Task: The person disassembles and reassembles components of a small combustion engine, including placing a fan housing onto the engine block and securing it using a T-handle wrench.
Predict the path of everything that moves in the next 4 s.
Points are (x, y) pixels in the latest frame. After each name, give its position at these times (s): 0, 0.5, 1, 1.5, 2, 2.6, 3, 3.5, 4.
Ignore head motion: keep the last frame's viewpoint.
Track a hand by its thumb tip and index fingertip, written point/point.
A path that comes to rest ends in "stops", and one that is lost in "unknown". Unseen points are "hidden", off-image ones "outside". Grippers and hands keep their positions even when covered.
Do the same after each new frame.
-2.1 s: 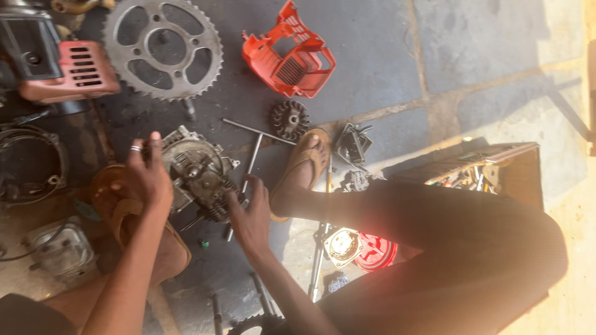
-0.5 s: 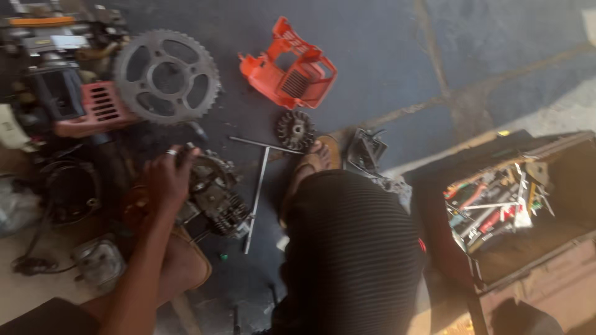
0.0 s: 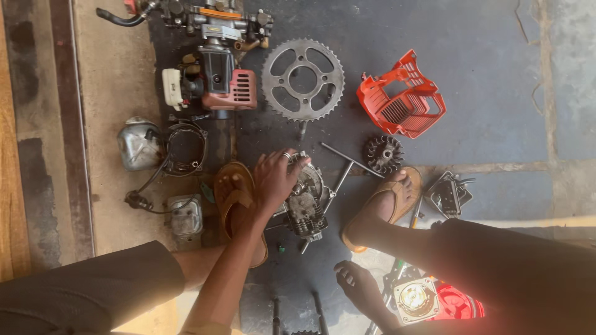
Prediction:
grey metal engine block: (304, 198) (297, 198) (291, 196) (291, 196) (291, 196) (291, 196) (286, 192) (289, 193) (295, 195)
teal-handled screwdriver: (207, 193) (207, 193) (206, 169) (206, 144) (348, 216) (325, 219) (316, 220) (309, 216) (306, 215)
left hand: (308, 158)/(294, 152) (315, 180)/(302, 171) (210, 190)/(208, 171) (209, 156)/(205, 142) (352, 205)/(346, 166) (278, 155)/(281, 146) (303, 172)/(296, 164) (303, 176)/(301, 166) (304, 177)/(302, 166)
right hand: (339, 277)/(337, 268) (341, 277)/(339, 271) (354, 282)/(354, 274) (387, 283)/(394, 261) (359, 282)/(356, 226) (322, 208)/(322, 174) (316, 227)/(313, 216) (306, 222)/(304, 210) (304, 218)/(304, 211)

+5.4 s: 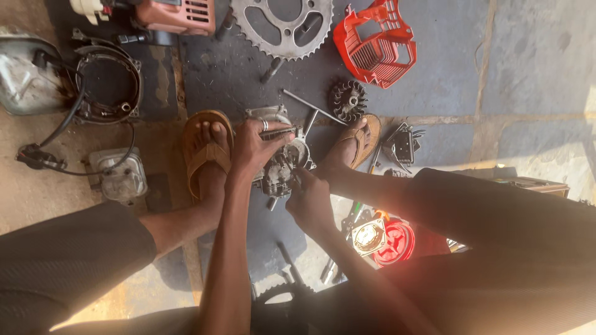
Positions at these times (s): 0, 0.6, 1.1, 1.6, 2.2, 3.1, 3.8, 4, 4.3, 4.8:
grey metal engine block: (281, 156) (282, 148) (280, 150) (282, 152) (288, 144) (288, 140) (289, 140) (288, 140) (287, 140) (283, 143)
teal-handled screwdriver: (296, 177) (298, 169) (299, 170) (317, 179) (310, 177) (303, 172) (299, 176) (301, 175) (312, 171) (293, 175)
left hand: (293, 133)/(288, 121) (290, 128)/(286, 117) (291, 128)/(288, 117) (289, 124)/(282, 110) (303, 124)/(289, 108) (295, 131)/(304, 120) (299, 127)/(308, 116) stops
right hand: (292, 183)/(292, 172) (296, 173)/(290, 162) (295, 172)/(292, 163) (310, 176)/(305, 165) (306, 173)/(301, 160) (299, 169)/(297, 159) (297, 171)/(293, 159) (298, 172)/(295, 162) (309, 169)/(305, 156) (292, 173)/(288, 161)

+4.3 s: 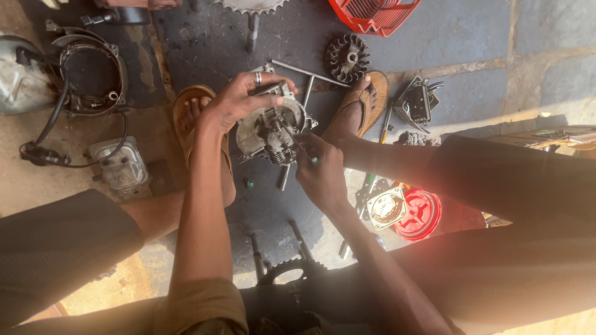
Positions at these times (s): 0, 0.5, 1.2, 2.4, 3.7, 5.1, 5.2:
teal-handled screwdriver: (305, 152) (286, 158) (286, 156) (294, 152) (293, 153) (345, 122) (360, 117)
left hand: (283, 105)/(293, 92) (285, 105)/(294, 89) (284, 105)/(291, 90) (284, 104)/(289, 86) (290, 89)/(264, 91) (287, 81)/(271, 87) (281, 77)/(265, 100)
right hand: (301, 150)/(297, 137) (284, 156)/(279, 144) (281, 153)/(277, 142) (289, 152)/(285, 141) (290, 149)/(283, 139) (337, 117)/(336, 98) (350, 109)/(348, 87)

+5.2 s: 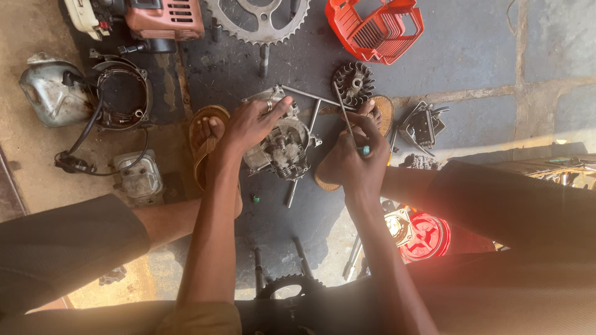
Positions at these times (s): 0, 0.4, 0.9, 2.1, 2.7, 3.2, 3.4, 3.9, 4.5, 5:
grey metal engine block: (279, 141) (279, 149) (284, 140) (267, 121) (267, 117) (271, 116) (272, 116) (271, 116) (273, 119) (275, 123)
teal-handled screwdriver: (356, 142) (394, 130) (396, 123) hidden hidden hidden hidden hidden hidden hidden
left hand: (286, 102)/(272, 122) (275, 113)/(278, 120) (279, 90)/(270, 108) (245, 68)/(246, 91) (244, 71)/(245, 87) (246, 72)/(249, 93) (246, 72)/(249, 93) (244, 71)/(248, 89) (249, 70)/(252, 89) (259, 74)/(255, 86)
right hand: (346, 135)/(345, 115) (383, 111)/(385, 90) (386, 114)/(388, 90) (275, 136)/(283, 120) (266, 128)/(273, 121) (270, 126)/(276, 124) (269, 126)/(274, 123) (275, 128)/(278, 122) (273, 128)/(280, 125) (275, 129)/(285, 132)

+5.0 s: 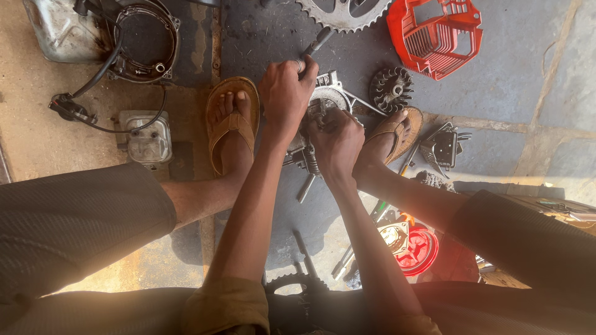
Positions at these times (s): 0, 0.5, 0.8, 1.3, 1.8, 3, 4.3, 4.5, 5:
grey metal engine block: (316, 117) (316, 120) (320, 121) (321, 120) (322, 123) (324, 122) (322, 122) (323, 124) (319, 130)
round finned metal flywheel: (392, 88) (392, 88) (392, 88) (392, 88) (392, 88) (392, 88) (395, 80) (396, 80) (412, 103)
left hand: (313, 60)/(302, 71) (315, 62)/(304, 73) (319, 64)/(307, 74) (320, 63)/(307, 73) (323, 64)/(311, 76) (323, 66)/(309, 84) (319, 58)/(309, 78) (319, 61)/(308, 81) (317, 70)/(302, 78)
right hand: (315, 123)/(325, 129) (316, 125)/(324, 126) (319, 126)/(325, 129) (320, 128)/(326, 123) (318, 127)/(326, 130) (320, 128)/(326, 131) (371, 96)/(406, 54) (375, 97)/(396, 63) (386, 113)/(422, 87)

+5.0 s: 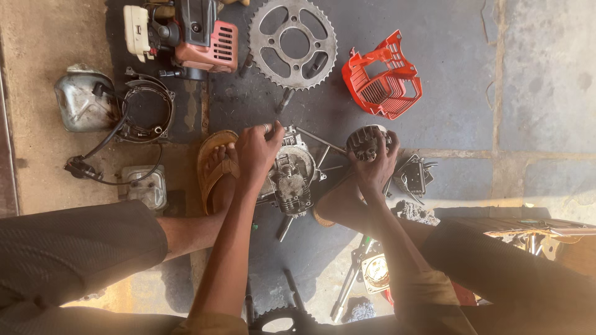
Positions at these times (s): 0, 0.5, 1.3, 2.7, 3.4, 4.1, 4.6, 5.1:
grey metal engine block: (290, 173) (288, 172) (277, 192) (271, 171) (272, 164) (279, 166) stops
round finned metal flywheel: (368, 144) (388, 139) (373, 153) (298, 186) (280, 185) (282, 188) stops
left hand: (281, 124)/(272, 131) (282, 125)/(271, 128) (317, 135)/(343, 128) (246, 160)/(256, 157) (258, 181)/(263, 175) (260, 188)/(267, 181) (260, 186)/(265, 178) (261, 183)/(265, 174)
right hand: (350, 154)/(376, 130) (382, 133)/(408, 129) (401, 189)/(408, 108) (299, 212)/(304, 152) (287, 206)/(283, 156) (294, 209)/(278, 163) (293, 208)/(283, 159) (293, 204)/(284, 161)

